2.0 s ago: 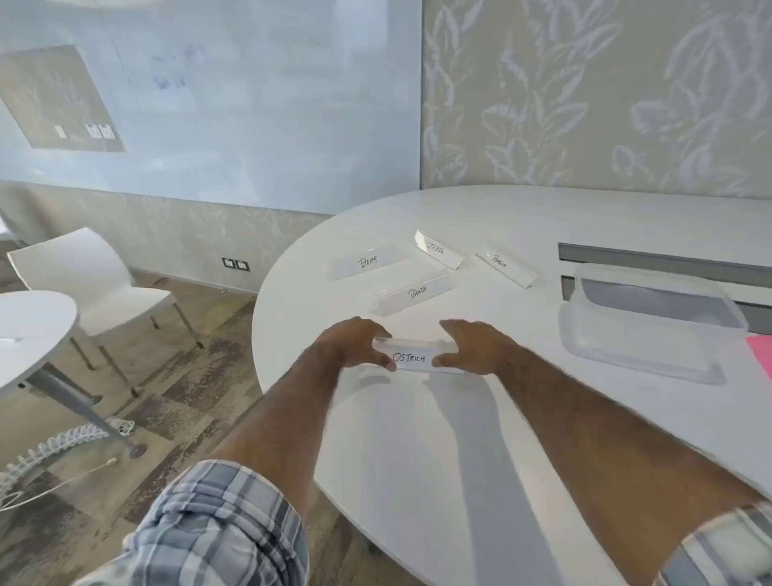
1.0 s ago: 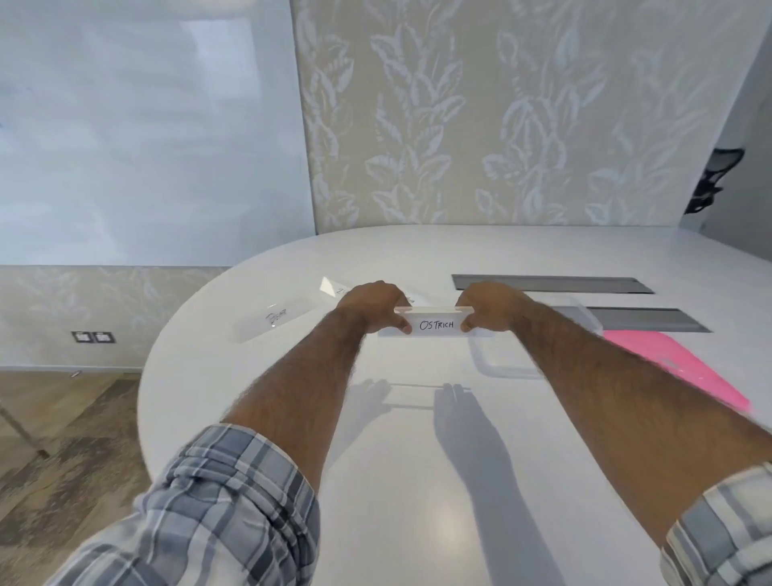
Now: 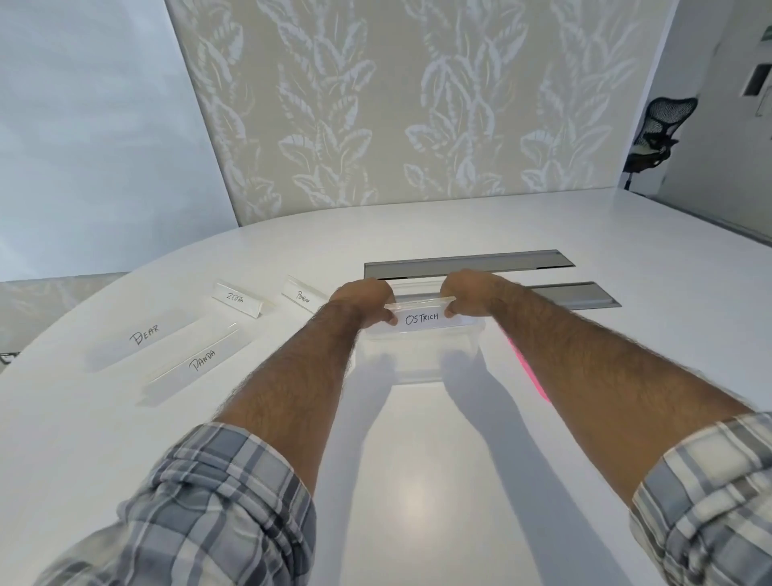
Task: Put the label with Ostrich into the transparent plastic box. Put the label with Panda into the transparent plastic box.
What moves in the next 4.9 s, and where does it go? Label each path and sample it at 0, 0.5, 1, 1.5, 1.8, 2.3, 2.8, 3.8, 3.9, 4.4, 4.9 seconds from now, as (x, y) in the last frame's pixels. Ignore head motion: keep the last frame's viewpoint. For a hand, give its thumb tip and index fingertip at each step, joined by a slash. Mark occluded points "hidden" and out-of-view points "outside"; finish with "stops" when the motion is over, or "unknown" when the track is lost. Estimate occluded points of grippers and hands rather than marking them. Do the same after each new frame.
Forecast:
Ostrich label in clear holder: (421, 315) (423, 327) (419, 344) stops
Panda label in clear holder: (198, 361) (198, 361) (198, 361) (198, 361) (198, 361) (198, 361) (198, 361) (193, 359) (192, 361) (192, 367) (208, 341)
left hand: (393, 321)/(389, 305) (394, 328)/(390, 318) (391, 336)/(390, 333) (393, 346)/(389, 338) (392, 330)/(395, 330) (308, 271)/(304, 261) (173, 334)/(148, 312) (170, 384)/(158, 372) (167, 385)/(157, 372) (163, 387)/(161, 369) (183, 358)/(185, 340)
right hand: (448, 314)/(445, 294) (450, 328)/(449, 314) (449, 345)/(448, 331) (451, 344)/(452, 329) (447, 330)/(447, 323) (386, 285)/(396, 276) (256, 287)/(271, 271) (220, 348)/(215, 329) (220, 350)/(217, 335) (219, 363)/(217, 346) (242, 336)/(240, 324)

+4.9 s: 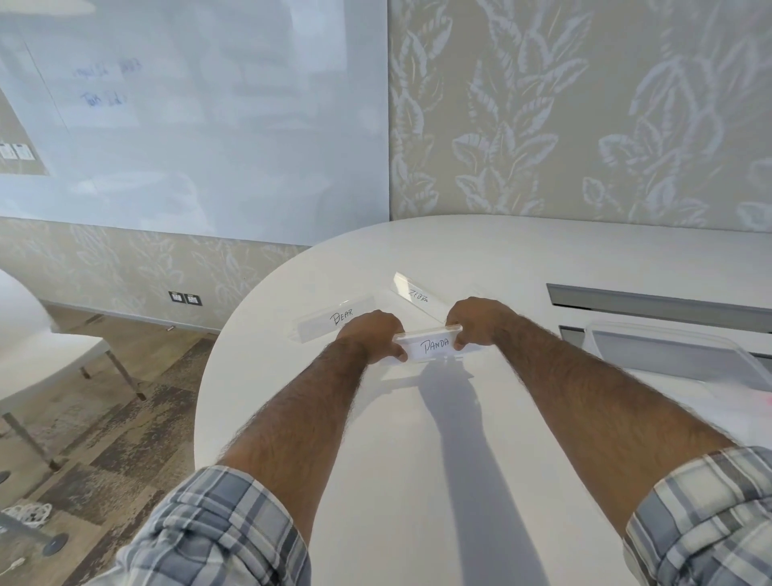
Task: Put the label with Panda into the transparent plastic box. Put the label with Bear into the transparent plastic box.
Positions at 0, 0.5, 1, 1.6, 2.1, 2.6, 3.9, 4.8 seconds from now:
Panda label in clear holder: (429, 344) (561, 315) (694, 338) (676, 359) (658, 377) (658, 381) (651, 383) (651, 383)
left hand: (406, 356)/(402, 336) (528, 331)/(522, 307) (661, 347)/(649, 316) (641, 363)/(628, 338) (627, 375)/(615, 352) (625, 380)/(615, 359) (648, 331)/(633, 319) (389, 307)/(373, 272)
right hand: (464, 346)/(458, 332) (603, 320)/(590, 296) (753, 354)/(739, 322) (722, 371)/(708, 343) (701, 386)/(691, 364) (700, 390)/(689, 366) (686, 344)/(691, 336) (462, 300)/(468, 253)

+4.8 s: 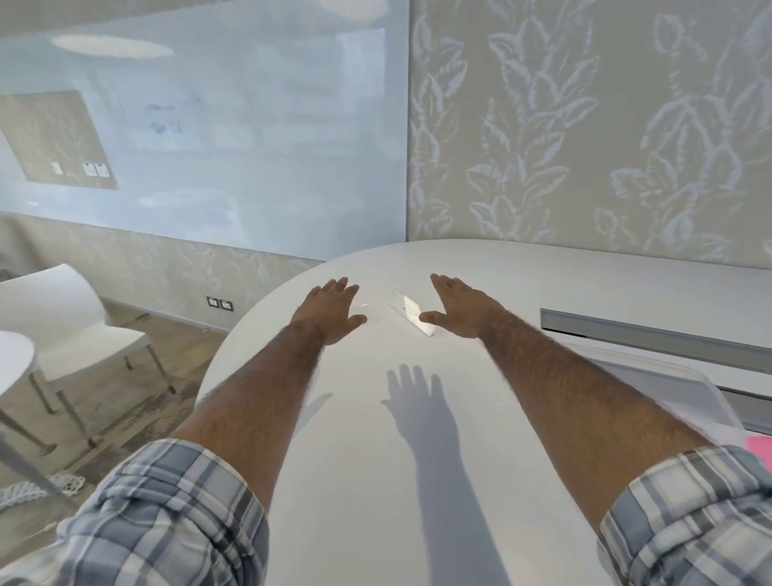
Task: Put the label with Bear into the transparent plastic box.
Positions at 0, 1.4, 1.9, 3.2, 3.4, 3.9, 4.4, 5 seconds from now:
Bear label in clear holder: hidden (329, 323) (333, 332) (533, 324) (585, 333) (642, 369) (630, 383) (620, 396)
left hand: (358, 314)/(350, 284) (311, 337)/(304, 325) (311, 340)/(311, 328) (502, 332)/(502, 314) (551, 341)/(548, 321) (604, 369)/(600, 339) (587, 379)/(590, 356) (579, 393)/(579, 374)
right hand: (419, 311)/(432, 271) (354, 317)/(352, 309) (359, 330)/(353, 320) (583, 332)/(570, 309) (640, 346)/(625, 320) (698, 382)/(683, 354) (684, 396)/(673, 373) (674, 406)/(660, 383)

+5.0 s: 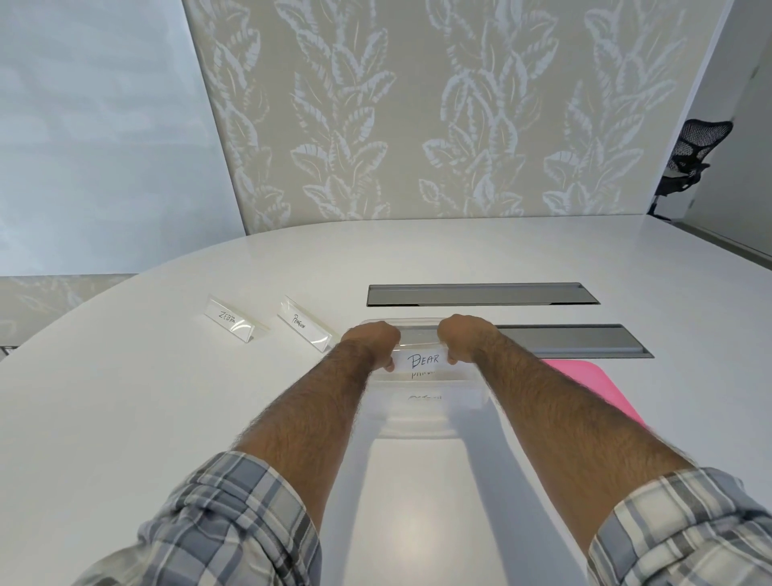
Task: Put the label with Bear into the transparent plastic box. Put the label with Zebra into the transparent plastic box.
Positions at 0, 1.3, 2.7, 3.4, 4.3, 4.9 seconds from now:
left hand: (384, 366)/(386, 346) (401, 348)/(405, 334) (140, 300)/(150, 270) (178, 284)/(196, 268) (208, 312)/(226, 296) (193, 323)/(211, 313)
right hand: (459, 357)/(450, 338) (443, 345)/(450, 335) (190, 307)/(227, 275) (215, 301)/(244, 288) (233, 325)/(250, 318) (235, 335)/(245, 318)

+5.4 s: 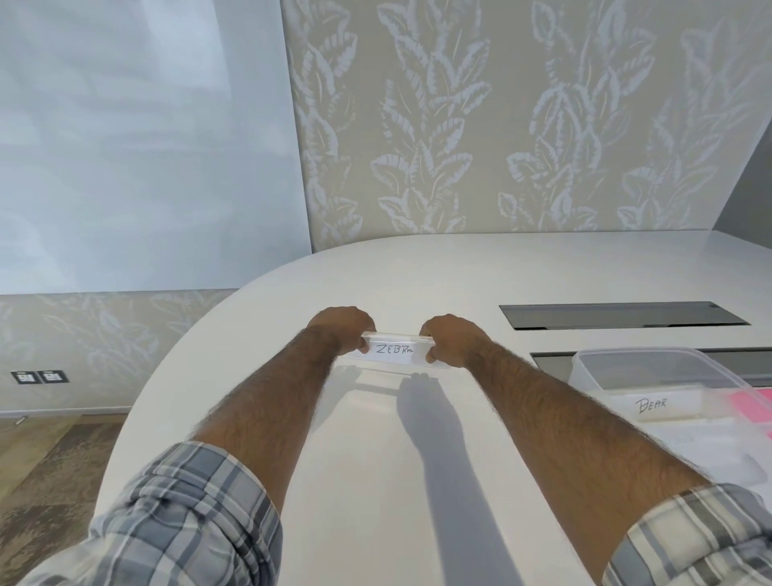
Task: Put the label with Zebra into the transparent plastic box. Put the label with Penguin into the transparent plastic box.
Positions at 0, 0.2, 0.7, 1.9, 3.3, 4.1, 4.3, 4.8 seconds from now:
Zebra label in clear holder: (397, 348) (418, 338) (590, 342) (690, 399) (674, 436) hidden hidden hidden
left hand: (361, 345)/(372, 335) (381, 337)/(390, 324) (550, 352)/(545, 333) (657, 400)/(648, 383) (638, 414)/(627, 406) (527, 350)/(510, 303) (484, 354)/(473, 308) (449, 349)/(448, 308)
right hand: (434, 357)/(429, 335) (463, 350)/(454, 328) (651, 357)/(621, 323) (758, 400)/(724, 371) (735, 428)/(749, 419) (616, 366)/(615, 327) (571, 358)/(578, 329) (509, 352)/(524, 339)

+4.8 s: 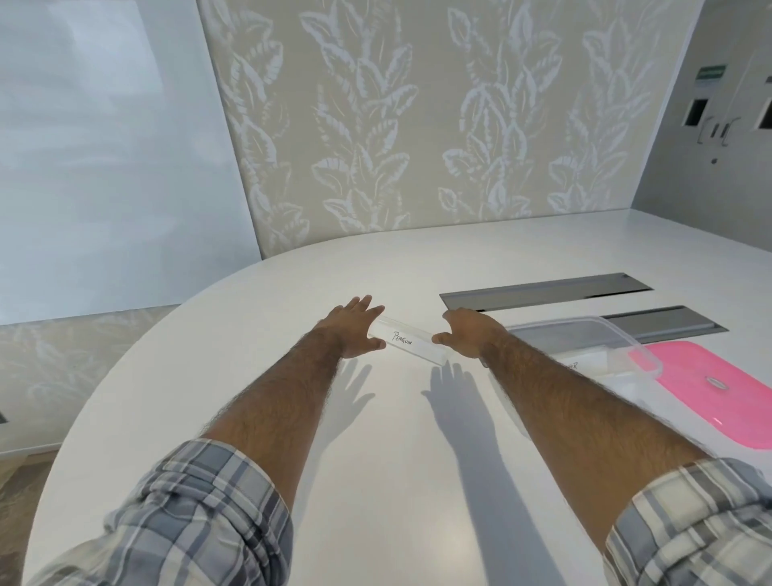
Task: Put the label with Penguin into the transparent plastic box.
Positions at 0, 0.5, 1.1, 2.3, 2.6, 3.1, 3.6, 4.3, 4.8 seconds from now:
Penguin label in clear holder: (409, 342) (405, 340) (399, 367) (461, 330) (536, 327) (582, 331) (565, 342) (556, 358) (553, 365)
left hand: (381, 340)/(379, 302) (371, 346)/(372, 310) (372, 364)/(374, 338) (435, 342)/(428, 319) (523, 343)/(507, 318) (573, 343)/(556, 320) (554, 350)/(539, 330) (542, 362)/(529, 343) (538, 367)/(526, 348)
right hand: (435, 336)/(450, 323) (440, 347)/(434, 339) (431, 362)/(423, 350) (507, 330)/(493, 309) (594, 326)/(575, 303) (635, 331)/(617, 312) (611, 338)/(592, 319) (603, 347)/(583, 331) (599, 355)/(580, 339)

